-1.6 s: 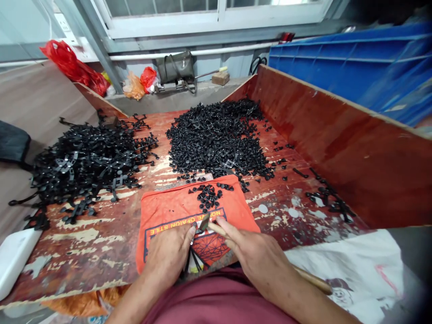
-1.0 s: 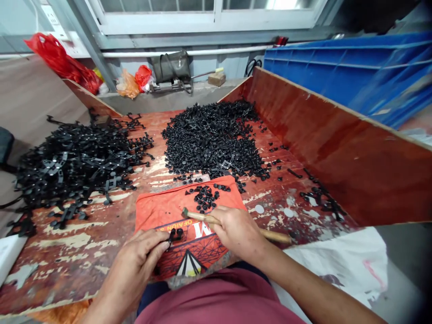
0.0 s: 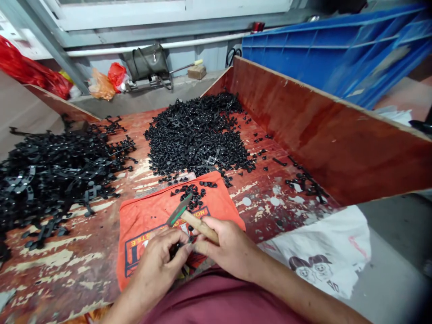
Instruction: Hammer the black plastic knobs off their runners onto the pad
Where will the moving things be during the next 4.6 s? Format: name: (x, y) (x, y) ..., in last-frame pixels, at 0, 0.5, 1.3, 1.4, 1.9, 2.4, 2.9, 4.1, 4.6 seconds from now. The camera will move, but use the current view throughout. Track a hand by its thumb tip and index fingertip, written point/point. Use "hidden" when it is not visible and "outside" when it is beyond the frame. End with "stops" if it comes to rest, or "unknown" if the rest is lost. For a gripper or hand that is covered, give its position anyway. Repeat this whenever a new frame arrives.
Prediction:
green-headed hammer with wooden handle: (204, 229) (206, 225) (230, 232) (230, 231) (229, 231) (220, 227) (227, 226) (223, 224) (222, 223)
black plastic runner with knobs: (184, 241) (179, 247) (186, 236) (186, 234) (186, 234) (185, 232) (185, 232) (163, 215) (175, 222)
left hand: (191, 242)/(188, 255) (168, 259)/(163, 225) (187, 226)/(182, 238) (188, 226)/(181, 238) (187, 228)/(181, 238) (188, 223)/(185, 230) (188, 224)/(182, 226) (166, 207)/(166, 214) (179, 204)/(173, 219)
right hand: (196, 244)/(202, 243) (193, 242)/(195, 232) (233, 236)/(227, 238) (233, 237)/(229, 240) (234, 238)/(224, 234) (223, 233)/(208, 213) (229, 230)/(211, 210) (228, 229)/(213, 209) (226, 229)/(212, 210)

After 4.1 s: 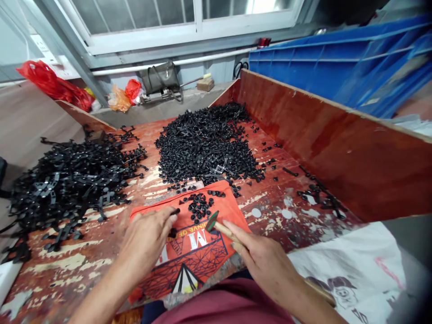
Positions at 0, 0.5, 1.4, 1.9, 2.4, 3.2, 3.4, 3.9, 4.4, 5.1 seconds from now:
green-headed hammer with wooden handle: (232, 236) (231, 235) (225, 220) (217, 221) (215, 223) (235, 233) (235, 235) (235, 234) (227, 223) (231, 219)
black plastic runner with knobs: (172, 224) (184, 231) (184, 230) (184, 232) (176, 236) (187, 237) (189, 237) (192, 236) (192, 234) (186, 240)
left hand: (175, 216)/(175, 223) (187, 213)/(182, 228) (186, 216)/(182, 231) (186, 216)/(181, 231) (163, 210)/(167, 206) (182, 224)/(184, 243) (186, 222)/(182, 243) (188, 226)/(187, 243) (189, 224)/(186, 241) (183, 227)/(185, 243)
right hand: (237, 241)/(222, 220) (235, 241)/(221, 221) (227, 221)/(212, 203) (221, 225)/(209, 205) (218, 228)/(206, 208) (241, 237)/(227, 217) (239, 241)/(226, 220) (240, 237)/(226, 217) (225, 229)/(211, 208) (233, 225)/(219, 208)

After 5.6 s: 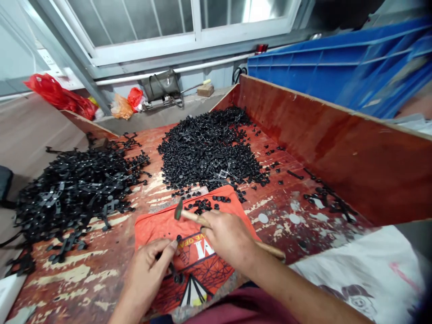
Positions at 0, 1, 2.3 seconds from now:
green-headed hammer with wooden handle: (204, 222) (220, 243) (211, 220)
black plastic runner with knobs: (186, 248) (172, 248) (176, 249)
right hand: (209, 227)/(208, 229) (225, 247)/(207, 232) (205, 230)/(191, 209)

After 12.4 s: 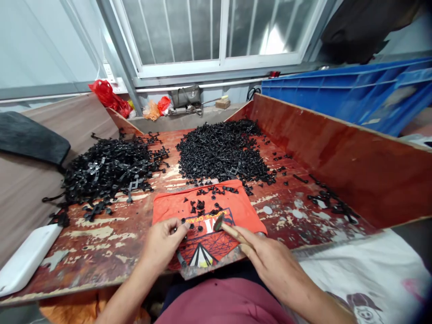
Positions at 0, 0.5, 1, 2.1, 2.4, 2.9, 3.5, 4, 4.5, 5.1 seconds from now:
green-headed hammer with wooden handle: (236, 235) (237, 234) (232, 224) (233, 222) (220, 220) (193, 221) (224, 226) (227, 227) (216, 231) (216, 233)
black plastic runner with knobs: (185, 230) (192, 230) (193, 230) (193, 231) (182, 222) (150, 259) (176, 228) (185, 229) stops
left hand: (188, 223)/(182, 238) (196, 223)/(186, 238) (196, 221)/(190, 239) (195, 224)/(187, 239) (187, 216)/(181, 230) (163, 230)/(165, 246) (184, 225)/(173, 240) (187, 226)/(181, 240) (187, 225)/(184, 238) (184, 227)/(184, 236)
right hand: (244, 243)/(228, 224) (243, 241)/(227, 222) (237, 232)/(223, 206) (236, 227)/(222, 210) (220, 226)/(218, 229) (199, 223)/(198, 227) (229, 228)/(215, 218) (231, 230)/(216, 216) (221, 239)/(204, 219) (222, 239)/(204, 220)

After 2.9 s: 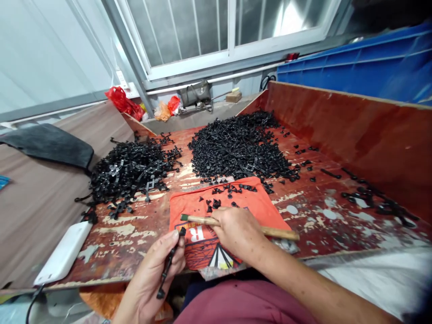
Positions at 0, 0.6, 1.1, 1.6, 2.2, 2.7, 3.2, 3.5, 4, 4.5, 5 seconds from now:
green-headed hammer with wooden handle: (211, 221) (244, 228) (247, 228) (236, 233) (235, 234) (237, 230) (233, 234) (233, 233) (237, 229) stops
black plastic runner with knobs: (170, 259) (193, 229) (203, 229) stops
left hand: (181, 231)/(183, 246) (201, 225)/(191, 241) (204, 226)/(199, 240) (204, 226)/(202, 238) (201, 227)/(202, 236) (201, 226)/(197, 240) (200, 224)/(202, 235) (200, 225)/(199, 240) (199, 225)/(203, 233) stops
right hand: (216, 223)/(215, 227) (249, 230)/(233, 218) (252, 232)/(235, 216) (241, 241)/(221, 219) (242, 241)/(222, 220) (242, 237)/(223, 216) (241, 241)/(219, 222) (242, 238)/(220, 220) (243, 237)/(224, 212) (238, 236)/(221, 212) (244, 238)/(223, 214)

